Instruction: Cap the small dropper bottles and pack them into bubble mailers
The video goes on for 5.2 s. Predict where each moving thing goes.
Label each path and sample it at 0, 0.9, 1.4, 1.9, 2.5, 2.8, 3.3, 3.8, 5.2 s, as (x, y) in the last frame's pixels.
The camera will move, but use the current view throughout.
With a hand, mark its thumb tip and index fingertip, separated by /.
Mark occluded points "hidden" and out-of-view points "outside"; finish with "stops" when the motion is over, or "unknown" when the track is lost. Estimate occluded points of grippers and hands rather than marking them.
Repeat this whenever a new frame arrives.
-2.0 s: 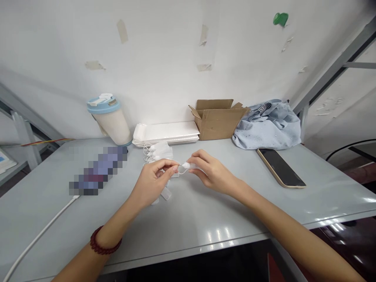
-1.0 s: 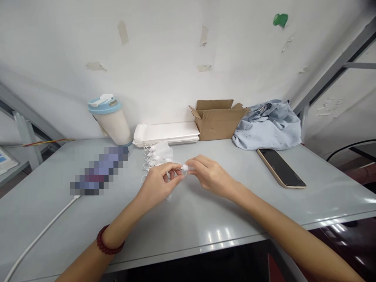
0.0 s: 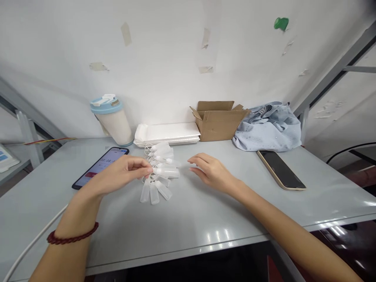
white bubble mailer: (167, 132) (167, 132) (162, 132) (170, 155) (205, 173) (207, 163) (215, 159) (215, 160) (212, 164)
left hand: (154, 169)/(150, 179) (148, 153)/(148, 159) (153, 151)/(152, 161) (141, 144)/(147, 146) (183, 172)/(184, 169) (175, 161)/(174, 166) (153, 155)/(153, 151) (155, 158)/(155, 156) (153, 157)/(154, 149)
right hand: (192, 169)/(188, 165) (192, 137)/(189, 139) (191, 133)/(188, 137) (209, 157)/(203, 159) (193, 192)/(185, 161) (197, 172)/(193, 155) (205, 162)/(199, 150) (204, 164)/(197, 152) (201, 169)/(193, 155)

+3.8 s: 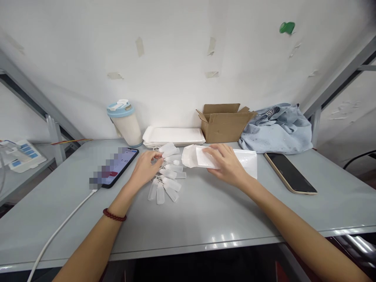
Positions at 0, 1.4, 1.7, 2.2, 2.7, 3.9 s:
small translucent dropper bottle: (167, 148) (164, 148) (165, 148) (163, 147) (183, 156) hidden
left hand: (163, 158)/(163, 157) (161, 157)/(162, 150) (161, 157)/(162, 150) (165, 152)/(155, 142) (182, 161)/(177, 156) (154, 153)/(154, 154)

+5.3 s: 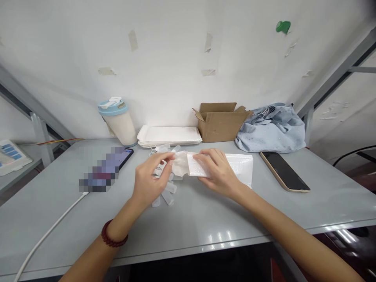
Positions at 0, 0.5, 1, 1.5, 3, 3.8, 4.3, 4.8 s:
white bubble mailer: (214, 167) (212, 167) (203, 176) (196, 173) (222, 153) (231, 145) stops
white bubble mailer: (170, 135) (170, 135) (170, 135) (170, 135) (170, 135) (170, 134) (171, 134) (188, 142)
left hand: (172, 164)/(178, 158) (175, 164)/(177, 164) (183, 181)/(178, 179) (182, 167)/(181, 166) (187, 151)/(189, 151) (180, 139)/(182, 140) (183, 142)/(185, 145) (171, 141)/(168, 135)
right hand: (201, 172)/(193, 159) (202, 172)/(195, 159) (191, 186)/(183, 170) (198, 173)/(185, 163) (212, 161)/(206, 160) (204, 159)/(201, 155) (205, 157)/(201, 151) (216, 155)/(210, 158)

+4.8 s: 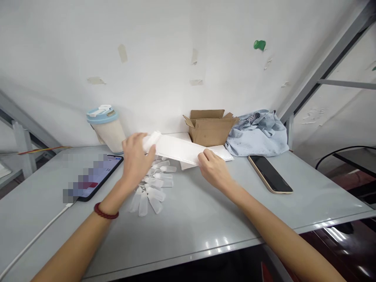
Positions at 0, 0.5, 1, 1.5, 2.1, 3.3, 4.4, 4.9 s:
white bubble mailer: (175, 149) (205, 171) (212, 166) (212, 166) (216, 165) (209, 169) (205, 171) (204, 172)
small translucent dropper bottle: hidden hidden (167, 156) (167, 155) (169, 148) (163, 164) (162, 166) hidden
left hand: (161, 148)/(158, 142) (181, 171)/(182, 165) (154, 153)/(156, 153) (167, 155)/(162, 159) (170, 151)/(166, 153) (158, 163)/(156, 168) (160, 166)/(162, 171) (159, 197)/(164, 194)
right hand: (205, 161)/(199, 163) (188, 185)/(183, 158) (196, 169)/(192, 152) (197, 169)/(191, 153) (198, 169)/(192, 153) (194, 171)/(190, 155) (193, 175)/(186, 161) (193, 175)/(186, 160)

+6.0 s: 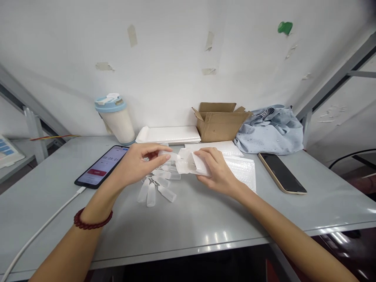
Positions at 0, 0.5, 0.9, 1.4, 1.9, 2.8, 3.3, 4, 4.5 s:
white bubble mailer: (217, 168) (223, 177) (221, 177) (222, 175) (219, 176) (197, 175) (199, 175) (209, 162) (219, 163)
small translucent dropper bottle: (170, 156) (184, 164) (182, 165) (184, 166) hidden hidden hidden hidden hidden
left hand: (171, 156)/(174, 155) (180, 167)/(186, 162) (179, 169)/(186, 164) (187, 170)/(191, 163) (192, 169)/(190, 162) (186, 170)/(180, 170) (189, 180)/(185, 175) (180, 152)/(186, 153) (188, 171)/(198, 165)
right hand: (200, 173)/(193, 155) (196, 176)/(189, 156) (200, 190)/(193, 156) (205, 184)/(191, 159) (203, 186)/(190, 158) (200, 182)/(185, 159) (199, 181)/(186, 161) (207, 166)/(191, 155) (206, 168)/(198, 174)

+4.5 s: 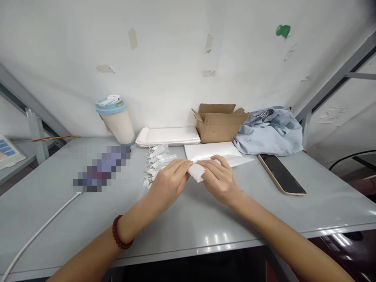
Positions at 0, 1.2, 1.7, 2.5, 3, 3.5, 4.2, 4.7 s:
white bubble mailer: (217, 164) (216, 149) (216, 148) (218, 146) stops
white bubble mailer: (167, 136) (167, 136) (169, 133) (195, 151) (204, 161) (211, 167) (216, 163) (217, 166)
right hand: (205, 169)/(198, 175) (215, 151)/(207, 152) (212, 153)/(206, 152) (209, 158)/(203, 163) (200, 170)/(194, 161) (194, 182)/(189, 159) (204, 169)/(198, 154) (203, 170)/(197, 156)

